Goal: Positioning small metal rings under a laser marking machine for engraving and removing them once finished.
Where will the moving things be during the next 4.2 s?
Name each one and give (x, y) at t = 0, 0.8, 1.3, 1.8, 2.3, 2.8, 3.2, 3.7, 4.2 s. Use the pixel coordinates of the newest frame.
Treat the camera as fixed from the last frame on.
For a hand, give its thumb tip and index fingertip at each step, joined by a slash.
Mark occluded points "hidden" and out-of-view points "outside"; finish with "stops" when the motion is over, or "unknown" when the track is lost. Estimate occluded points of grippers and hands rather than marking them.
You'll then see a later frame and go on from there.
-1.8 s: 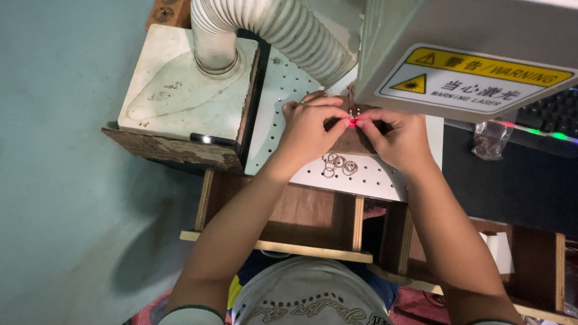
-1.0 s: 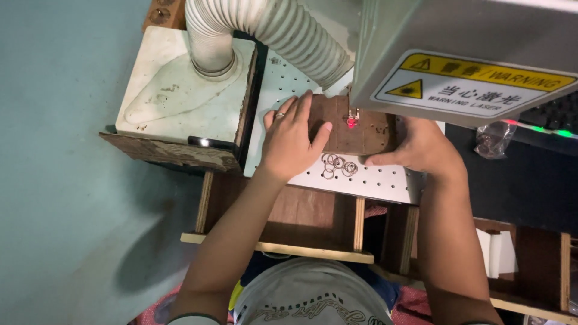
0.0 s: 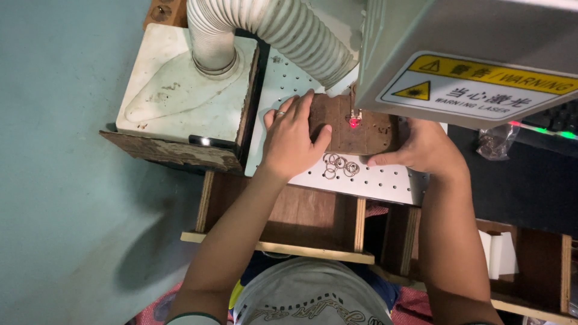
small metal ring: (331, 169) (331, 169) (331, 169) (331, 169) (331, 169) (335, 162) (339, 155) (347, 138) (354, 123)
left hand: (326, 127)/(311, 92) (327, 127)/(311, 92) (327, 127)/(311, 92) (328, 128)/(310, 91) (324, 127)/(318, 103) (331, 178)/(324, 180) (333, 158)/(337, 155) (341, 133)/(342, 132) (344, 125)/(346, 118)
right hand: (369, 168)/(386, 101) (366, 172)/(384, 102) (366, 172)/(383, 104) (369, 173)/(389, 98) (372, 130)/(387, 94) (370, 90)/(372, 87) (352, 147)/(355, 135) (353, 140)/(350, 141) (364, 123)/(363, 121)

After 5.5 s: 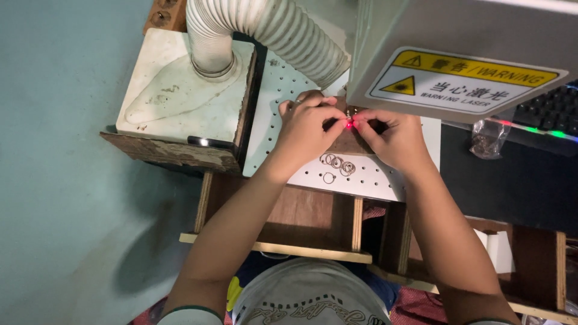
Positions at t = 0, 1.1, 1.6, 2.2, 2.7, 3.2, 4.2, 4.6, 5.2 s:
small metal ring: (329, 178) (329, 178) (329, 178) (329, 178) (329, 178) (331, 177) (344, 156) (350, 126) (350, 124)
left hand: (343, 123)/(343, 122) (328, 161)/(311, 95) (330, 161)/(310, 95) (331, 163)/(309, 91) (332, 155)/(313, 127) (331, 188)/(328, 184) (340, 159)/(342, 156) (341, 130)/(342, 120) (341, 121)/(343, 118)
right hand: (357, 122)/(355, 120) (360, 161)/(376, 105) (371, 163)/(386, 112) (363, 165)/(380, 101) (371, 130)/(386, 92) (375, 101)/(379, 93) (346, 160)/(349, 155) (362, 129)/(360, 127) (364, 126)/(361, 121)

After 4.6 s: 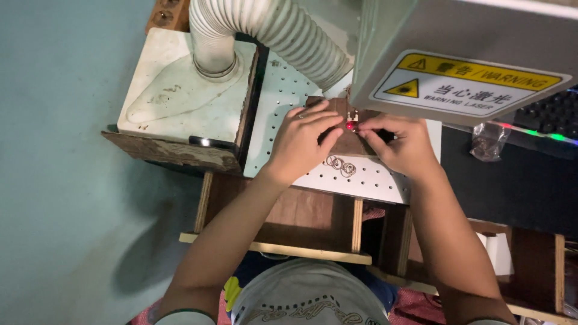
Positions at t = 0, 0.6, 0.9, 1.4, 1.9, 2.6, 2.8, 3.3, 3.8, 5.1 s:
left hand: (342, 131)/(343, 121) (342, 122)/(344, 119) (345, 122)/(346, 119) (349, 121)/(348, 119) (323, 137)/(306, 98) (324, 147)/(307, 103) (324, 146)/(306, 104) (325, 146)/(307, 103) (324, 146)/(306, 103) (325, 140)/(307, 99)
right hand: (363, 130)/(361, 129) (365, 127)/(362, 123) (363, 125)/(360, 122) (363, 127)/(360, 123) (362, 163)/(379, 98) (361, 167)/(379, 99) (362, 166)/(381, 96) (362, 163)/(382, 94) (360, 163)/(380, 93) (375, 146)/(399, 90)

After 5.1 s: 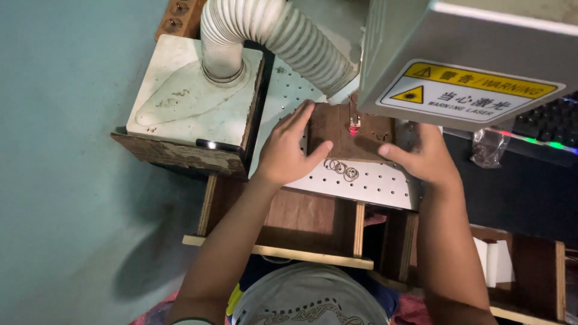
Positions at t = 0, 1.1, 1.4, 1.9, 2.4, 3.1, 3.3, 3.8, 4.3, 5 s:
small metal ring: (331, 165) (335, 165) (350, 145) (355, 136) (356, 133) stops
left hand: (329, 145)/(312, 105) (334, 166)/(336, 169) (340, 148)/(344, 145) (349, 136)/(350, 139) (350, 132)/(354, 133) (345, 132)/(344, 129) (344, 133)/(345, 129) (346, 131)/(347, 127) (345, 135)/(341, 114) (343, 154)/(314, 102)
right hand: (377, 152)/(401, 98) (382, 120)/(388, 108) (348, 154)/(351, 147) (358, 140)/(358, 141) (360, 139)/(355, 141) (365, 131)/(358, 130) (367, 132)/(367, 126) (363, 132)/(362, 128) (374, 128)/(387, 111) (368, 150)/(386, 102)

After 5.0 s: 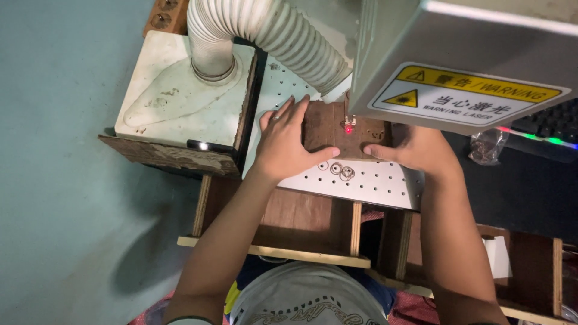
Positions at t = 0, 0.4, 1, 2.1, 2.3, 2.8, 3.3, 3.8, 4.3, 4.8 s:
small metal ring: (323, 165) (323, 165) (323, 165) (323, 165) (324, 167) (333, 155) (342, 141) (348, 126) (349, 127) (360, 139)
left hand: (338, 153)/(308, 99) (338, 154)/(307, 98) (339, 153)/(307, 99) (325, 144)/(309, 122) (321, 168)/(321, 171) (312, 167)/(311, 178) (335, 136)/(336, 133) (339, 128)/(338, 124) (342, 129)/(342, 126) (351, 139)/(353, 136)
right hand: (363, 148)/(381, 98) (367, 151)/(385, 103) (366, 149)/(382, 105) (374, 130)/(388, 100) (354, 133)/(354, 124) (383, 106)/(380, 101) (346, 148)/(347, 144) (360, 127)/(356, 126) (357, 128)/(357, 126) (364, 137)/(376, 137)

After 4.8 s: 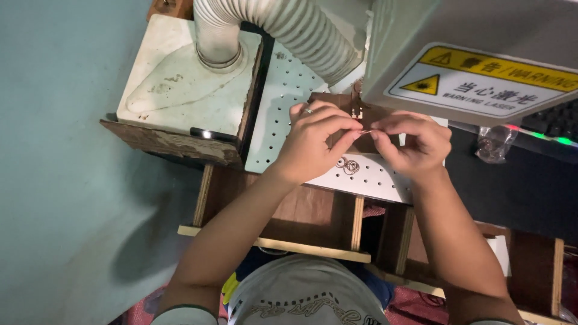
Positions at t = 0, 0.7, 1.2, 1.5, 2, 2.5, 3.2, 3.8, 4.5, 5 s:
small metal ring: (367, 132) (356, 122) stops
left hand: (357, 132)/(359, 129) (344, 120)/(345, 117) (346, 121)/(347, 120) (347, 120)/(348, 121) (323, 154)/(304, 103) (323, 155)/(308, 109) stops
right hand: (371, 130)/(383, 130) (366, 121)/(371, 119) (363, 122)/(360, 118) (364, 122)/(361, 118) (377, 158)/(400, 101) (382, 161)/(400, 127) (384, 166)/(400, 119) (378, 167)/(395, 115) (379, 166)/(396, 117) (372, 166)/(394, 104)

